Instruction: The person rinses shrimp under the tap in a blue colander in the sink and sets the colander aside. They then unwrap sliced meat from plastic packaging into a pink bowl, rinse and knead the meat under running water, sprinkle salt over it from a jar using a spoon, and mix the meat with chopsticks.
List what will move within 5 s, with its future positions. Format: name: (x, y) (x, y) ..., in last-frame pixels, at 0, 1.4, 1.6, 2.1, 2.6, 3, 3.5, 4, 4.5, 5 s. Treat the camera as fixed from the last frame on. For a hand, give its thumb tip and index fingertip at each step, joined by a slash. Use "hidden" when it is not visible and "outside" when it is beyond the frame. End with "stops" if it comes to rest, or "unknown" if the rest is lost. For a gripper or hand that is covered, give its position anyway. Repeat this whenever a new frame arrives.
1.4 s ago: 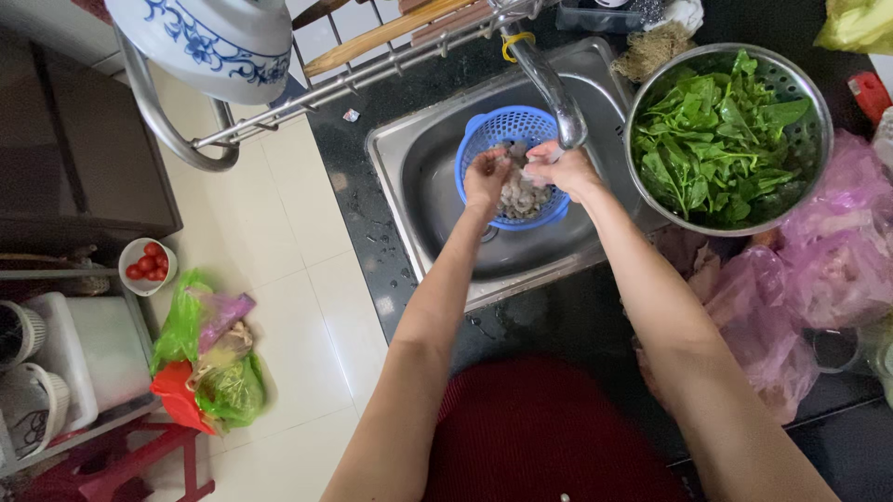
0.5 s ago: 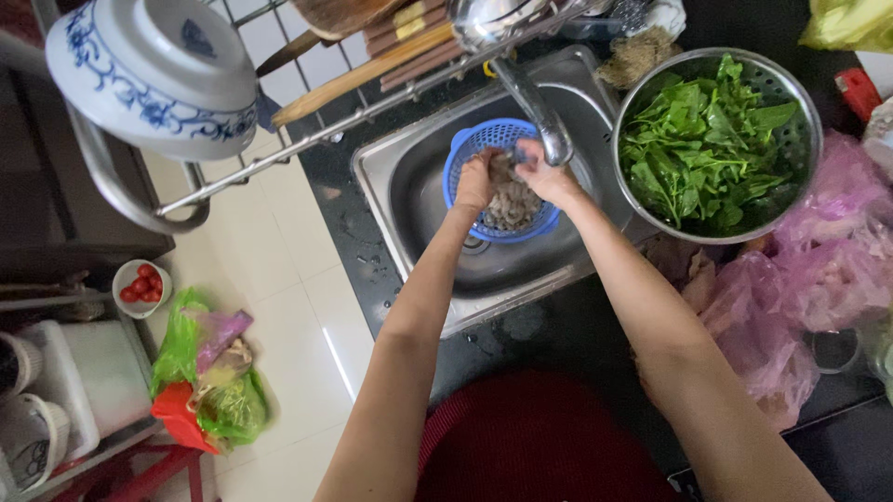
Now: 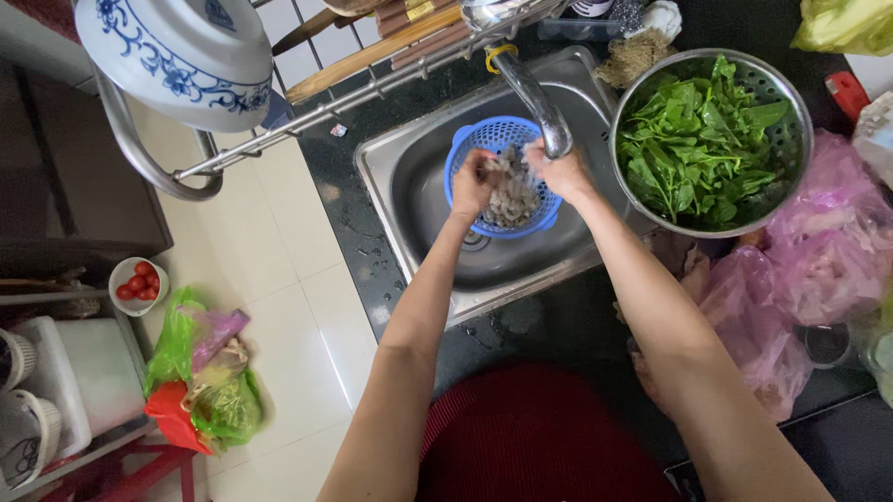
blue plastic colander: (504, 177) (504, 177) (504, 177) (504, 177) (504, 177) (510, 172) (515, 173) (538, 151) stops
pile of peeled shrimp: (511, 197) (509, 202) (510, 203) (517, 198) (515, 200) (511, 191) (500, 178) (522, 165) (522, 186) (522, 181)
left hand: (503, 167)/(495, 149) (500, 157)/(496, 150) (506, 168)/(479, 139) (513, 198)/(487, 156) (521, 170)/(520, 145) (477, 184)/(468, 168) (486, 202)/(478, 182) (503, 196)/(498, 180) (504, 195)/(496, 178) (501, 195)/(491, 176)
right hand: (528, 152)/(528, 153) (508, 164)/(503, 149) (503, 149)/(502, 147) (514, 153)/(508, 151) (522, 149)/(519, 145) (517, 159)/(521, 152) (494, 212)/(521, 139) (521, 143)/(524, 122) (508, 176)/(492, 157) (515, 177)/(493, 133)

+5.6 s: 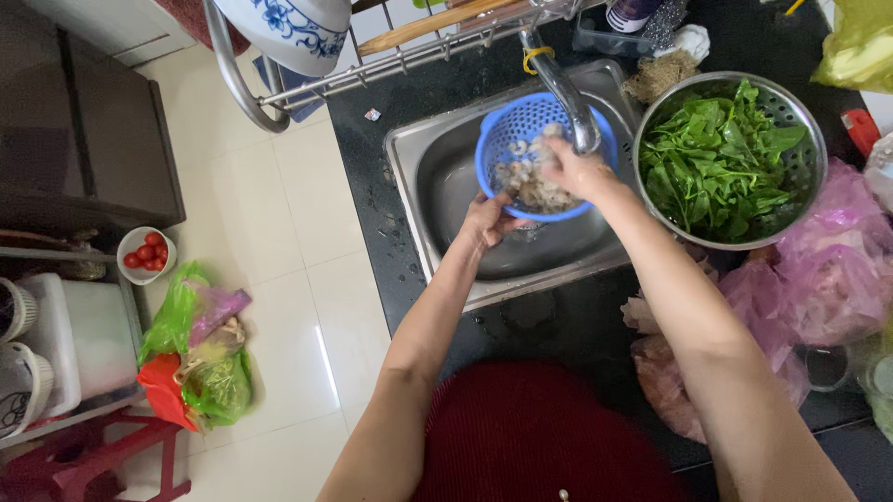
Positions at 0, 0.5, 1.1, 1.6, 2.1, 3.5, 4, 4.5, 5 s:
blue plastic colander: (547, 156) (548, 162) (556, 177) (544, 138) (464, 173) (463, 160) (470, 160) (555, 246) (584, 240)
pile of peeled shrimp: (536, 180) (537, 178) (556, 193) (541, 151) (461, 180) (472, 169) (481, 170) (551, 241) (565, 245)
small steel pot: hidden hidden hidden hidden hidden (573, 183) (558, 208) (567, 324) (559, 347)
left hand: (511, 193)/(508, 185) (512, 194)/(506, 182) (517, 202)/(525, 205) (513, 175)/(517, 171) (442, 216)/(427, 194) (431, 212)/(432, 200) (421, 213)/(429, 204) (479, 266)/(486, 234) (518, 272)/(512, 229)
right hand: (545, 171)/(546, 150) (553, 173)/(554, 139) (573, 152)/(561, 139) unknown

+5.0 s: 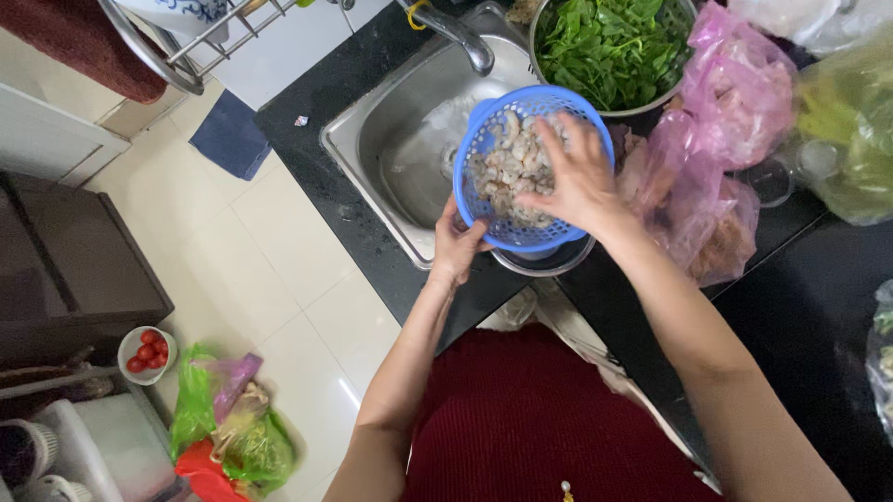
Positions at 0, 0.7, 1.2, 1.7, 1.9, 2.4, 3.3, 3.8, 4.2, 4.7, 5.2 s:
blue plastic colander: (533, 169) (549, 170) (549, 186) (549, 194) (549, 196) (551, 195) (437, 163) (329, 113) (254, 98) (177, 91) (237, 120)
pile of peeled shrimp: (513, 172) (525, 188) (516, 215) (536, 221) (541, 220) (544, 217) (446, 190) (353, 143) (284, 125) (210, 125) (266, 143)
pinkish dishcloth: (631, 160) (631, 160) (631, 160) (631, 160) (631, 160) (631, 160) (631, 160) (604, 173) (573, 179) (345, 150) (414, 269)
left hand: (487, 220)/(469, 185) (497, 217)/(479, 181) (492, 227)/(479, 189) (487, 228)/(479, 203) (482, 220)/(478, 208) (483, 236)/(488, 237) (402, 238)/(406, 228) (308, 200)/(307, 182) (284, 190)/(282, 177) (266, 200)/(262, 186) (300, 215)/(296, 201)
right hand: (520, 206)/(538, 122) (531, 179)/(522, 145) (526, 219)/(518, 199) (570, 199)/(575, 177) (596, 182)/(618, 153) (610, 173)/(615, 171) (542, 173)/(532, 158) (601, 182)/(607, 161) (582, 182)/(591, 170) (349, 125)/(356, 121) (449, 271)/(419, 244)

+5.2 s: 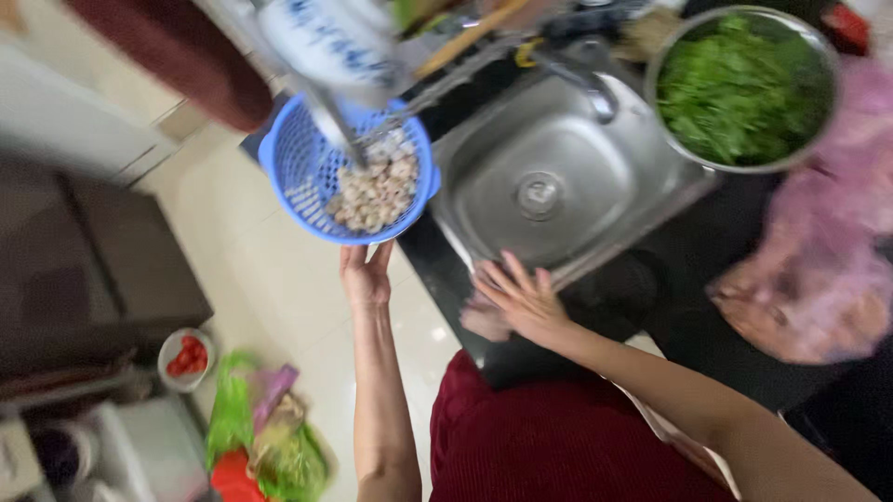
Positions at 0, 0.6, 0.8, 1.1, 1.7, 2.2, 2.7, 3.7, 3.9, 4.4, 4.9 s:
blue plastic colander: (349, 165) (389, 163) stops
pile of peeled shrimp: (374, 188) (413, 182) stops
small steel pot: hidden (411, 233) (418, 227) (427, 222) stops
pinkish dishcloth: (487, 310) (644, 252) (648, 254) (675, 266) stops
clear bag of green onions: outside outside outside outside outside outside outside (625, 342) (643, 346) outside outside
left hand: (360, 237)/(355, 222) (359, 215)/(364, 205) (339, 211)/(346, 203) (326, 223)/(318, 227) (676, 307)/(663, 289) (599, 308)/(597, 296) (721, 349)/(700, 231) (557, 274)/(542, 250) (542, 266)/(546, 257) (676, 442)/(690, 437) outside
right hand: (507, 304)/(479, 274) (630, 260)/(628, 245) (619, 267)/(618, 252) (793, 326)/(805, 314) outside outside outside (568, 255)/(566, 250) (566, 290)/(563, 263) (674, 449)/(697, 420) outside

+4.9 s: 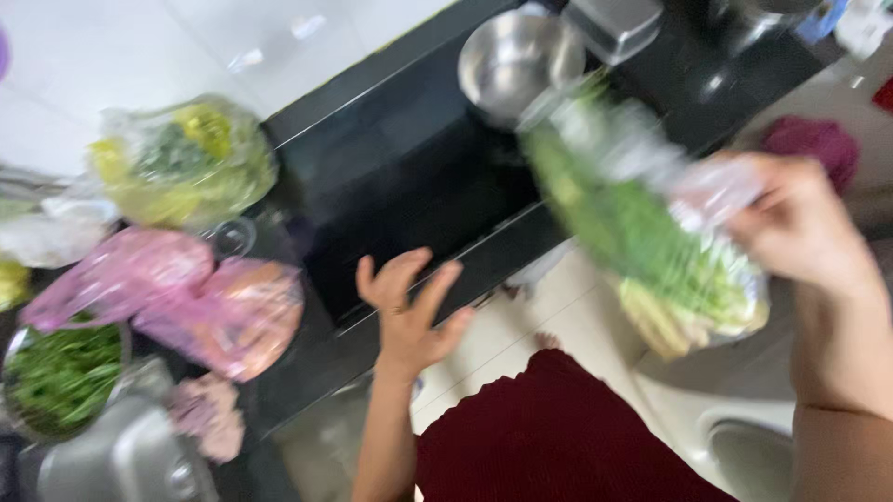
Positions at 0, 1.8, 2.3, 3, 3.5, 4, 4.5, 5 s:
pinkish dishcloth: (208, 414) (208, 414) (208, 414) (208, 414) (208, 414) (208, 414) (208, 414) (223, 385)
pink-purple plastic bowl: hidden hidden hidden (186, 432) (188, 465) (193, 436) (236, 425) (177, 465)
left hand: (472, 308)/(454, 266) (261, 491)/(234, 492) (228, 479)/(204, 477) outside/(233, 486) (272, 416)/(254, 409) (270, 423)/(261, 421) (253, 486)/(242, 483) (284, 376)/(257, 370)

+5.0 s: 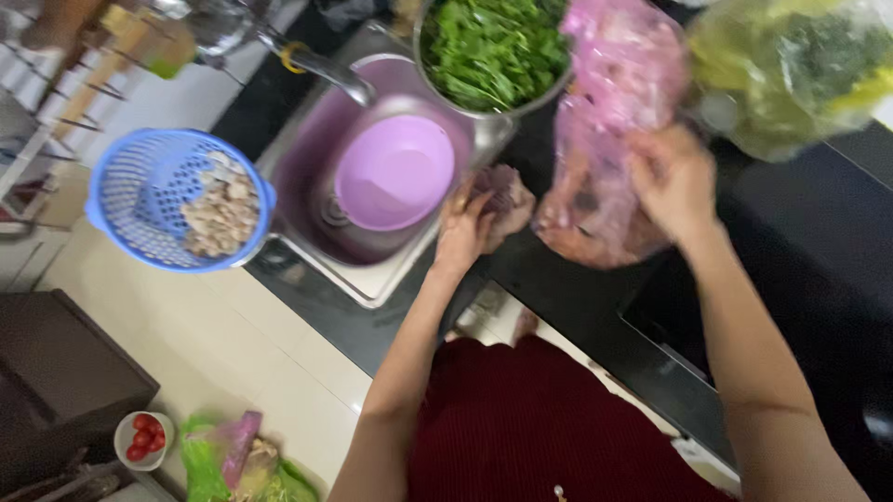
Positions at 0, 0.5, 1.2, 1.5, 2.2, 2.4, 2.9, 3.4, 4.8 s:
pink bag of orange root vegetables: (603, 195) (601, 204) (612, 216) (601, 237) (591, 231) (612, 235) (563, 430) (526, 391) (549, 368)
left hand: (488, 219)/(487, 191) (585, 162)/(567, 131) (576, 255)/(578, 240) (561, 290)/(561, 270) (512, 250)/(508, 236) (536, 264)/(529, 254) (463, 355)/(459, 353) (492, 357)/(495, 354) (497, 340)/(499, 316)
right hand: (623, 164)/(628, 145) (612, 182)/(616, 151) (590, 129)/(583, 113) (503, 167)/(527, 138) (603, 148)/(594, 144) (721, 123)/(715, 117) (694, 365)/(686, 360) (553, 399)/(543, 399) (542, 309)/(527, 294)

